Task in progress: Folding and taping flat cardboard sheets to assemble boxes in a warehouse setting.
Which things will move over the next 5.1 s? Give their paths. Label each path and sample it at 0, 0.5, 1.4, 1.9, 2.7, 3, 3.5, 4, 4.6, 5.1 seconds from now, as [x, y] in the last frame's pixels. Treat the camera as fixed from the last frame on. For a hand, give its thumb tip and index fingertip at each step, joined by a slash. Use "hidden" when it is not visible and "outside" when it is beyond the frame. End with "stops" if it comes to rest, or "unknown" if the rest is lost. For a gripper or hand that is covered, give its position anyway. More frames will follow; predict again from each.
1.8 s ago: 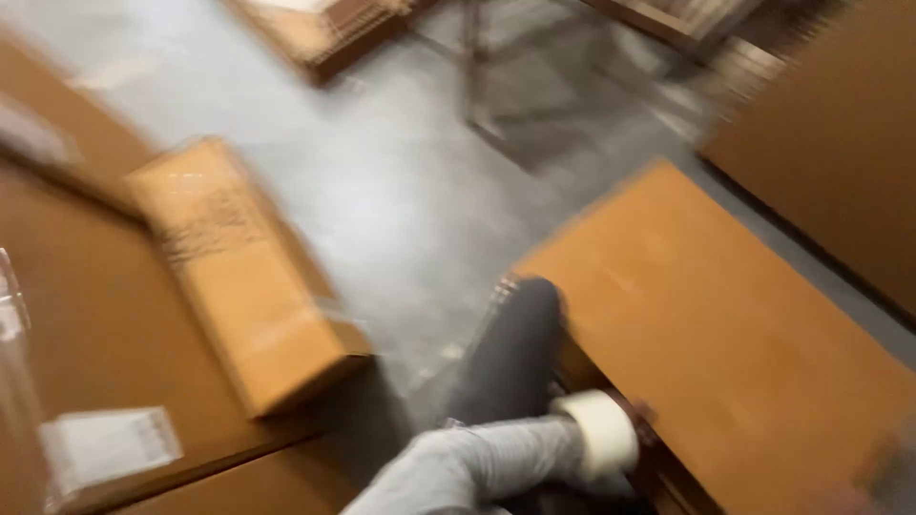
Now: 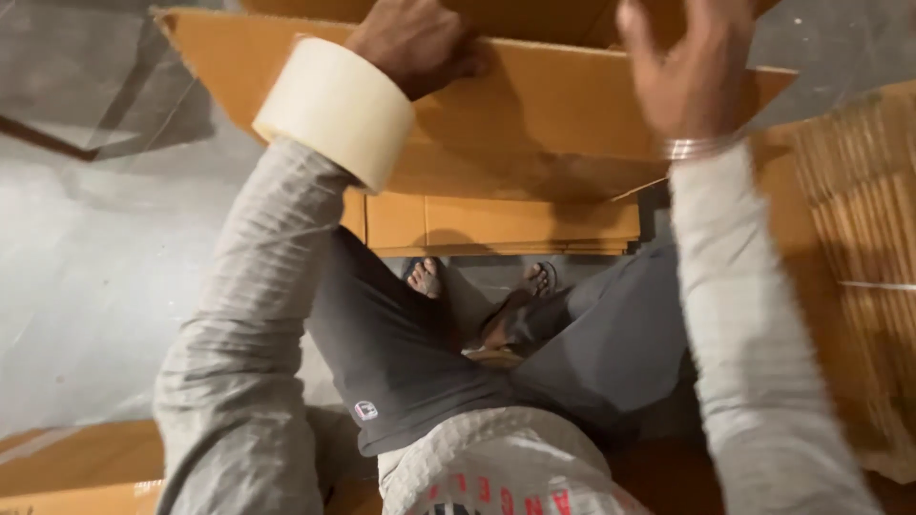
brown cardboard box: [487, 100] [521, 106] [468, 128] [470, 129] [464, 129] stops
roll of clear packing tape: [335, 114] [340, 84] [404, 256] stops
left hand: [479, 68]/[455, 48] outside [427, 184]/[415, 187] stops
right hand: [646, 38]/[665, 16] [591, 191]/[607, 170] [528, 178]/[530, 153] [531, 166]/[527, 154] [523, 168]/[526, 170] [530, 172]/[532, 168] [524, 175]/[516, 169] [522, 176]/[515, 169] [525, 175]/[522, 170] [531, 175]/[528, 175]

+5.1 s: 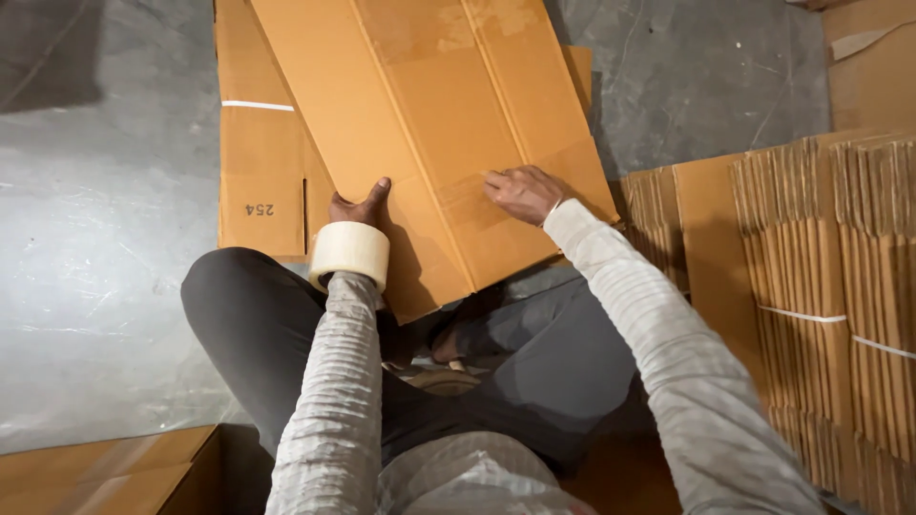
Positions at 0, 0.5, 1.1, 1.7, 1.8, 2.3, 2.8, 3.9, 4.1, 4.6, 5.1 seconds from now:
brown cardboard box: [432, 122] [428, 116] [433, 111] [429, 117] [432, 117] [428, 116] [424, 107] [445, 110] [444, 111] [457, 110] [467, 109]
scrap of old clear tape: [535, 163] [500, 177] [507, 180] [528, 195] [530, 196] [590, 163] hidden hidden hidden hidden hidden
scrap of old clear tape: [461, 200] [461, 200] [461, 200] [461, 200] [461, 200] [461, 200] [461, 200] [476, 202] [458, 235] [538, 319] [630, 288]
left hand: [385, 180]/[366, 178] [385, 180]/[366, 178] [390, 177]/[371, 175] [388, 179]/[372, 177] [387, 180]/[371, 178] [382, 180]/[361, 177] [381, 180]/[363, 174] [399, 171]/[370, 187] [398, 171]/[371, 185] [401, 170]/[385, 164] [404, 166]/[387, 158]
right hand: [503, 192]/[500, 191] [501, 186]/[504, 180] [498, 180]/[510, 188] [535, 185]/[536, 190] [541, 184]/[542, 189] [640, 152]/[641, 153] [727, 117]/[745, 109] [456, 225]/[463, 220] [434, 281]/[442, 281] [538, 275]/[552, 269] [644, 287]/[678, 263]

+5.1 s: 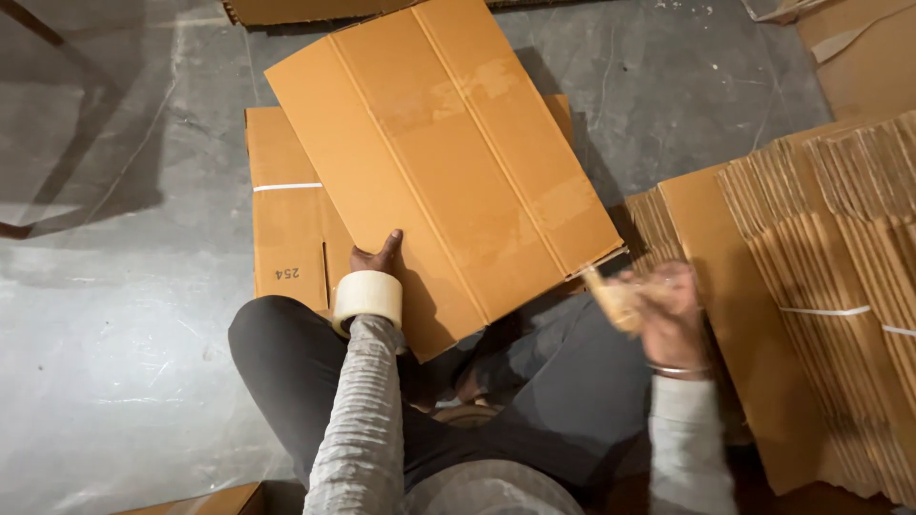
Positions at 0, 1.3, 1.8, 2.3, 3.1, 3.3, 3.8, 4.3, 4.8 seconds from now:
brown cardboard box: [444, 175] [414, 154] [425, 184] [400, 195] [402, 184] [427, 180] [414, 194] [431, 192] [418, 205]
roll of clear packing tape: [368, 302] [249, 285] [243, 305] [253, 294] [297, 234] [310, 113] [334, 306] [361, 204] [522, 118]
left hand: [397, 231]/[384, 228] [391, 189]/[368, 141] [391, 233]/[375, 165] [384, 213]/[369, 155] [431, 122]/[428, 71] [415, 88]/[419, 76] [416, 243]/[409, 184] [451, 136]/[444, 130] [513, 141]/[526, 122]
right hand: [627, 296]/[654, 269] [892, 347]/[908, 331] unknown

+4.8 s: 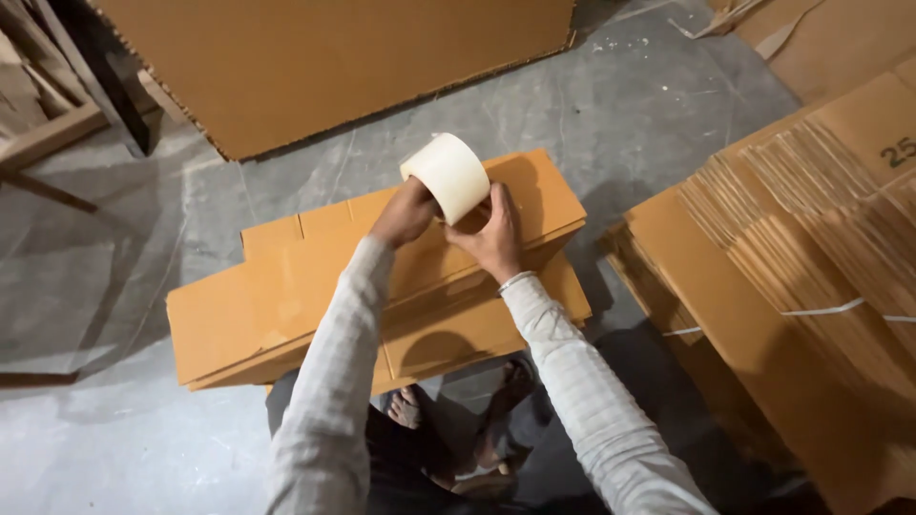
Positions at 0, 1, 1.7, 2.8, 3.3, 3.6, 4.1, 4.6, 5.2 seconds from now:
brown cardboard box: [379, 272] [379, 272] [356, 273] [368, 260] stops
roll of clear packing tape: [445, 177] [458, 202] [481, 243] [493, 245] [493, 293] [488, 294] [480, 309] [491, 332] [499, 348]
left hand: [445, 198]/[453, 179] [429, 146]/[428, 151] [437, 159]/[415, 159] [446, 242]/[417, 192] [441, 271]/[409, 200] [444, 271]/[413, 199] [522, 303]/[529, 276] [502, 280]/[498, 278] [500, 276]/[517, 263]
right hand: [439, 225]/[472, 189] [476, 199]/[483, 169] [483, 233]/[489, 212] [497, 239]/[518, 208] [492, 284]/[486, 280] [486, 288]/[481, 287] [493, 293]/[495, 280] [498, 299]/[492, 297] [511, 334]/[512, 318]

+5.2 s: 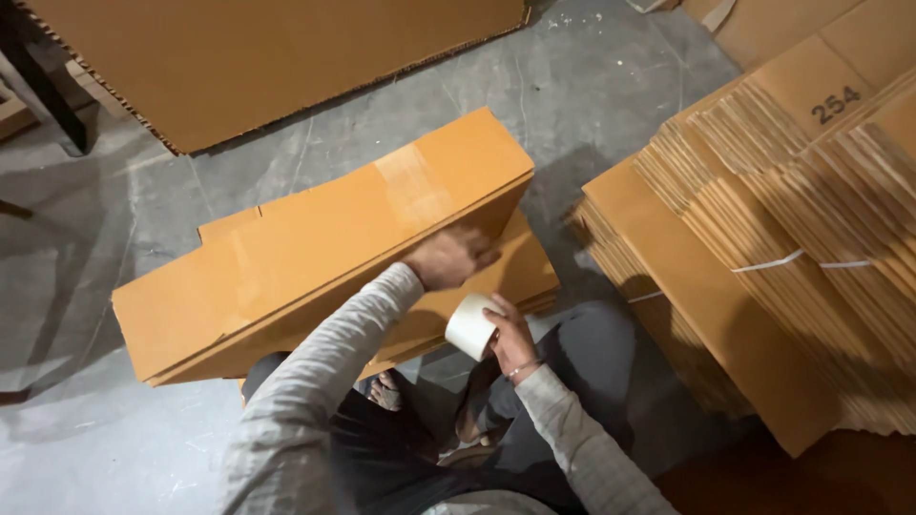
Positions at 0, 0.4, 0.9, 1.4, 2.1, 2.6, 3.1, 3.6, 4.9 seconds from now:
brown cardboard box: [332, 255] [336, 245] [334, 239] [331, 246] [363, 220] [333, 227] [333, 227] [361, 216] [314, 206]
roll of clear packing tape: [475, 326] [454, 243] [455, 263] [456, 245] [421, 311] [361, 338] [337, 348] [351, 338] [358, 313]
left hand: [468, 255]/[483, 241] [434, 135]/[413, 145] [431, 131]/[409, 141] [458, 244]/[445, 191] [253, 300]/[180, 302] [337, 296]/[331, 293] [248, 209]/[224, 206] [278, 233]/[264, 249] [346, 264]/[338, 250]
right hand: [485, 311]/[486, 296] [470, 238]/[478, 220] [467, 253]/[474, 241] [464, 240]/[472, 224] [426, 290]/[416, 284] [355, 360]/[355, 272] [333, 356]/[326, 313] [353, 329]/[348, 320] [362, 310]/[353, 286]

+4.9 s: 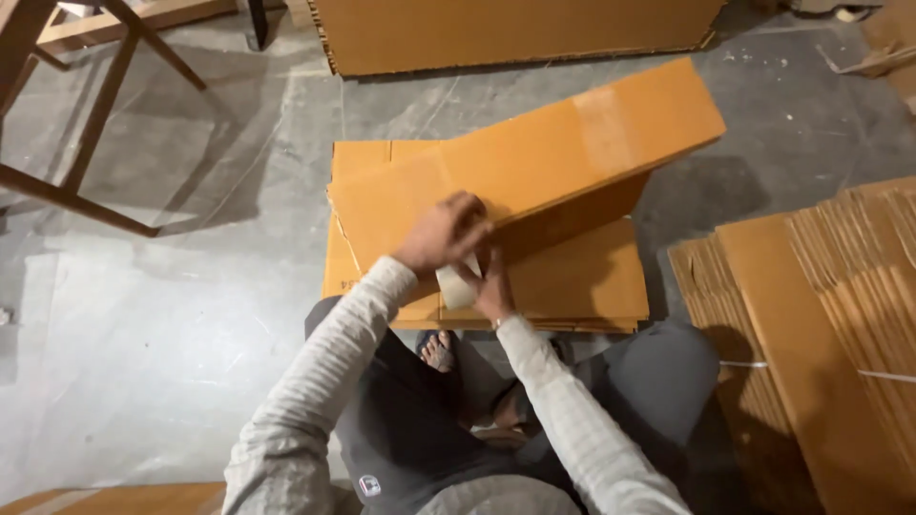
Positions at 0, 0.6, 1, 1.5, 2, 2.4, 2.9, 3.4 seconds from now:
brown cardboard box: [522, 179] [520, 169] [513, 163] [506, 157] [515, 144] [516, 122] [518, 135] [563, 255]
roll of clear packing tape: [459, 282] [471, 299] [469, 329] [475, 190] [467, 248] [451, 247] [496, 275] [551, 342]
left hand: [490, 238]/[485, 221] [471, 261]/[470, 261] [470, 245]/[462, 249] [462, 245]/[466, 237] [441, 113]/[426, 109] [444, 112]/[423, 134] [438, 117]/[416, 139] [406, 203]/[378, 207]
right hand: [464, 280]/[464, 256] [469, 271]/[469, 266] [464, 304]/[469, 308] [505, 172]/[486, 166] [497, 236]/[495, 223] [470, 235]/[481, 229] [513, 266]/[518, 255] [594, 314]/[571, 300]

